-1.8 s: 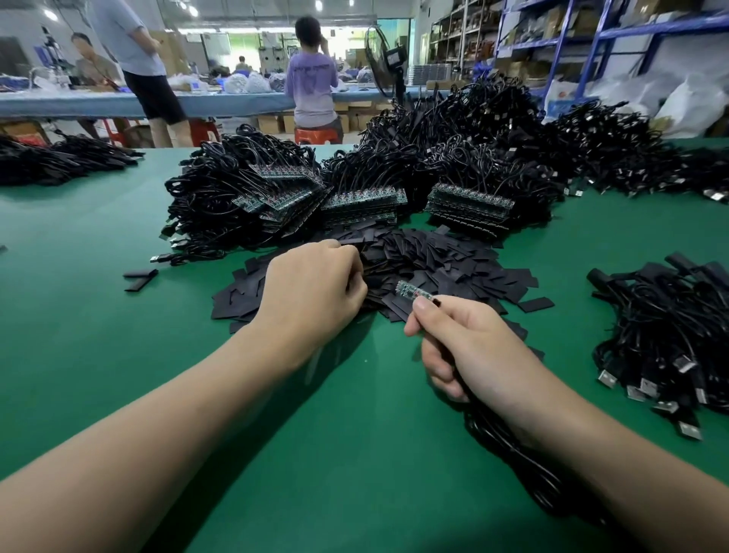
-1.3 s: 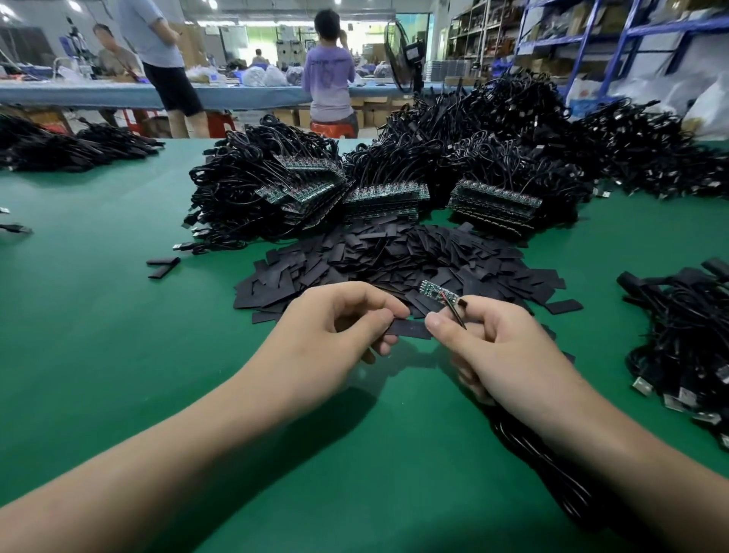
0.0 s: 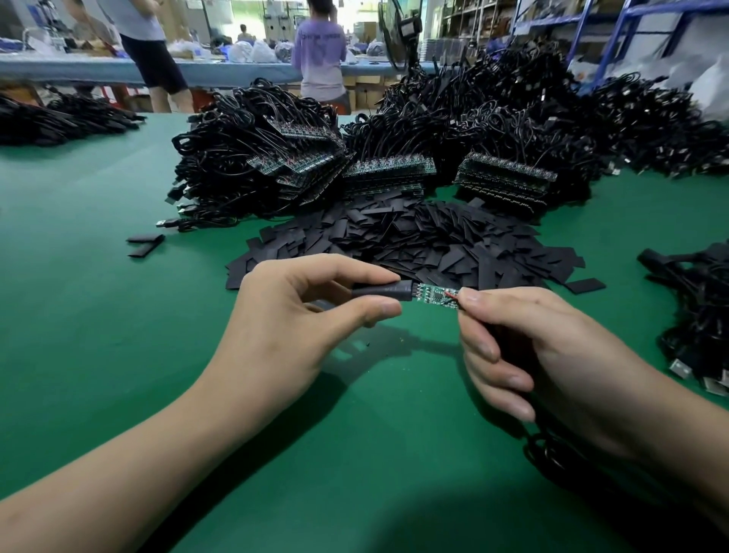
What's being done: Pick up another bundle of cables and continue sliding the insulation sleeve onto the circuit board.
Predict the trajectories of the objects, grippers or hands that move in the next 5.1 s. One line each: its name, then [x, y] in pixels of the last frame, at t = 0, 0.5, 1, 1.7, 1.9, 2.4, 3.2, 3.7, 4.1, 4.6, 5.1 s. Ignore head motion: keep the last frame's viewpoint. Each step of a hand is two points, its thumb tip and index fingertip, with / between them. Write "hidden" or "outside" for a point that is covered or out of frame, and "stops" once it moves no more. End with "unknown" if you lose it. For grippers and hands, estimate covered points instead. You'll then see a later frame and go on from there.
black USB cable with small circuit board: [547, 447] [551, 458] [552, 465] [550, 466] [554, 466] [538, 457] [497, 428] [497, 426] [500, 429] [492, 428] [499, 432]
flat black insulation sleeve: [384, 291] [386, 304] [393, 317] [403, 319] [406, 322] [400, 314] [401, 294] [406, 290] [407, 293] [400, 303] [398, 293]
left hand: [398, 305]/[397, 280] [402, 321]/[402, 291] [409, 333]/[413, 301] [415, 327]/[422, 302] [418, 330]/[423, 308] [418, 323]/[420, 304] [417, 312]/[414, 262] [421, 314]/[415, 257] [420, 308]/[413, 263] [393, 309]/[411, 293] [422, 322]/[412, 274]
right hand: [453, 296]/[493, 359] [449, 310]/[487, 371] [444, 315]/[480, 375] [441, 328]/[442, 360] [438, 330]/[443, 362] [445, 317]/[424, 351] [420, 340]/[410, 341] [420, 337]/[418, 356] [428, 332]/[416, 347] [417, 344]/[410, 364] [418, 341]/[436, 379]

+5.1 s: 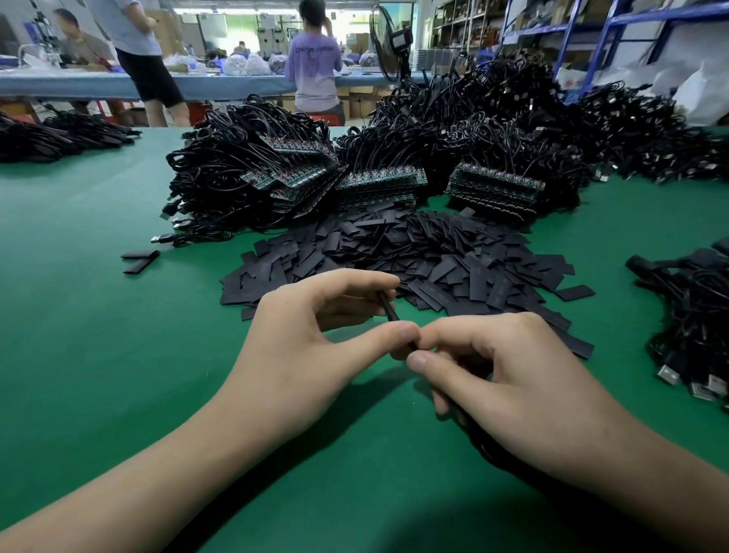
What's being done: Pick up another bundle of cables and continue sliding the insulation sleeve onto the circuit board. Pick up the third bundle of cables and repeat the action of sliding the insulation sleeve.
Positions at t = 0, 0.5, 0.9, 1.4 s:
black USB cable with small circuit board: [487, 442] [499, 436] [686, 328] [696, 387]
flat black insulation sleeve: [387, 307] [389, 293] [627, 222] [660, 262]
left hand: [411, 335]/[401, 287] [413, 322]/[385, 244] [426, 283]/[421, 243] [497, 202]/[495, 206]
right hand: [408, 353]/[426, 390] [421, 338]/[407, 354] [637, 249]/[653, 220] [694, 316]/[658, 314]

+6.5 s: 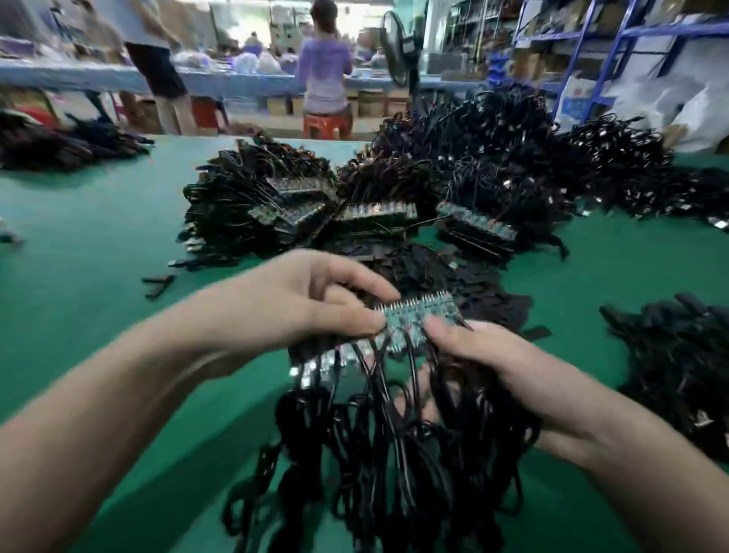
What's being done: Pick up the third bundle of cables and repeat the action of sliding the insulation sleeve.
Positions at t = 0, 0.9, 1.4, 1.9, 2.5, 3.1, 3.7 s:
circuit board strip with bundle of black cables: [393, 410] [368, 460] [372, 467] [378, 490] [368, 493] stops
black USB cable with small circuit board: hidden [258, 502] [256, 506] [250, 422] [273, 451] [519, 423] [471, 474]
flat black insulation sleeve: hidden hidden hidden [306, 351] [308, 349] [309, 347] [344, 369]
left hand: [393, 329]/[401, 308] [343, 376]/[338, 365] [342, 369]/[327, 402] [284, 292]/[285, 325] [327, 320]/[320, 341] [299, 347]/[298, 334] [353, 379]/[353, 362]
right hand: [436, 290]/[365, 357] [341, 368]/[355, 377] [343, 380]/[346, 389] [329, 407]/[334, 413] [323, 357]/[319, 370] [421, 333]/[420, 365] [384, 363]/[387, 397]

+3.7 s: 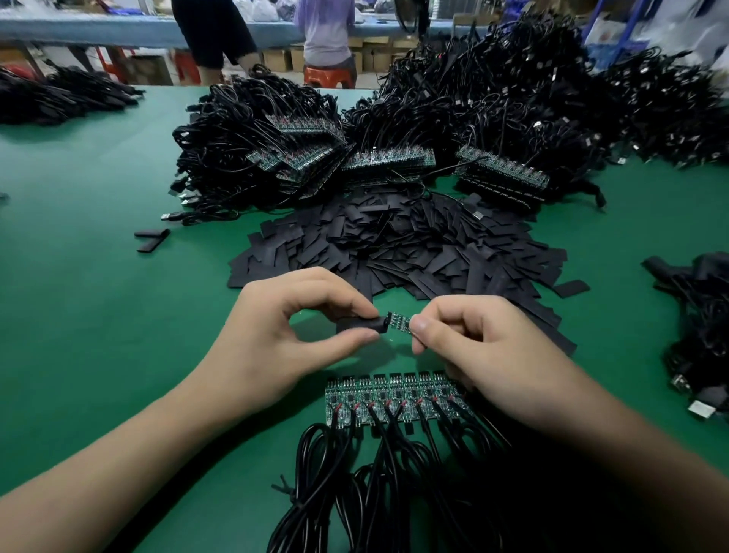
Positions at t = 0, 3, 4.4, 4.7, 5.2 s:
black USB cable with small circuit board: [513, 439] [479, 401] [464, 338] [641, 344] [652, 348]
flat black insulation sleeve: [361, 325] [372, 331] [377, 286] [548, 232] [636, 277]
left hand: [373, 335]/[371, 316] [379, 329]/[384, 299] [384, 316]/[360, 250] [388, 357]/[371, 360] [383, 388]/[379, 375]
right hand: [408, 318]/[411, 355] [406, 335]/[400, 356] [411, 312]/[413, 327] [567, 242]/[572, 244] [616, 308]/[635, 317]

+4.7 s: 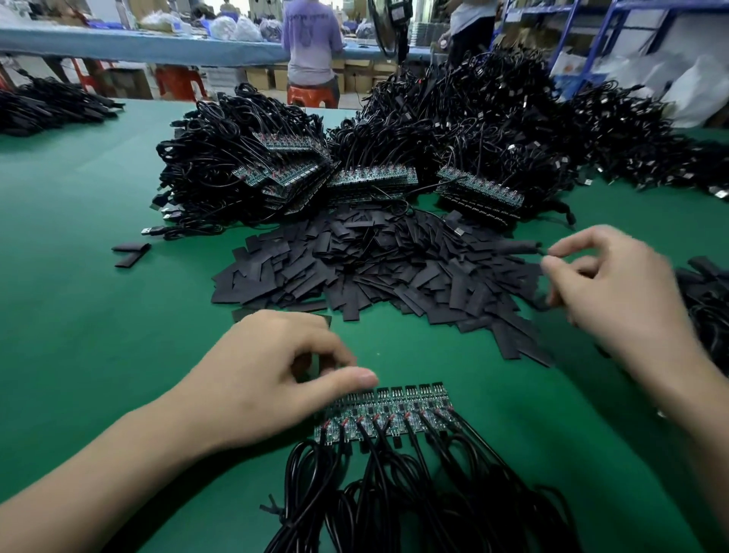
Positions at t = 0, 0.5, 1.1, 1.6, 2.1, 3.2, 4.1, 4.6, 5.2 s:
circuit board strip with bundle of black cables: [393, 468] [400, 467] [357, 447] [344, 455] [343, 457] [303, 470] stops
flat black insulation sleeve: [526, 249] [607, 290] [617, 301] stops
black USB cable with small circuit board: hidden hidden hidden hidden [458, 467] [502, 458] [481, 421] [487, 450] [489, 456]
flat black insulation sleeve: [312, 321] [312, 321] hidden hidden hidden [337, 330] [349, 333] [347, 336] [347, 356]
left hand: [378, 371]/[360, 374] [373, 403]/[368, 390] [324, 362]/[328, 356] [376, 368]/[355, 375] [367, 373]/[362, 386] [340, 311]/[338, 325] [361, 346]/[360, 322] [358, 350]/[359, 327] [358, 367]/[361, 349]
right hand: [544, 258]/[548, 259] [590, 320]/[607, 328] [393, 354]/[407, 374] [365, 356]/[391, 387] [366, 350]/[384, 393] [381, 338]/[397, 351] [418, 299]/[397, 344] [386, 351]/[391, 378] [384, 371]/[386, 396]

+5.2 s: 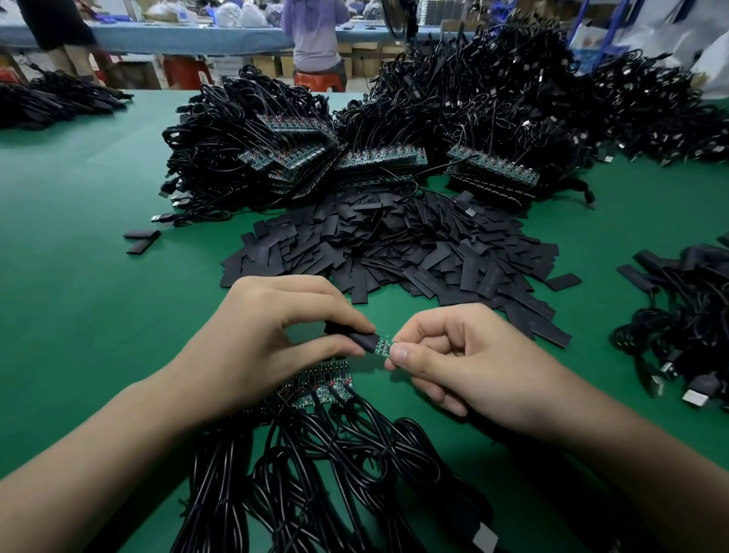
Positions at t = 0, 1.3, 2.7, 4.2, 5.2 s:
black USB cable with small circuit board: [501, 436] [497, 440] [473, 413] [466, 433] [667, 319]
flat black insulation sleeve: [354, 335] [360, 324] [359, 280] [359, 285] [612, 269]
left hand: [366, 347]/[369, 329] [372, 333]/[378, 312] [360, 296]/[355, 257] [361, 308]/[346, 238] [344, 385]/[344, 351]
right hand: [393, 351]/[395, 376] [399, 325]/[401, 352] [396, 317]/[378, 297] [381, 327]/[368, 303] [432, 286]/[435, 303]

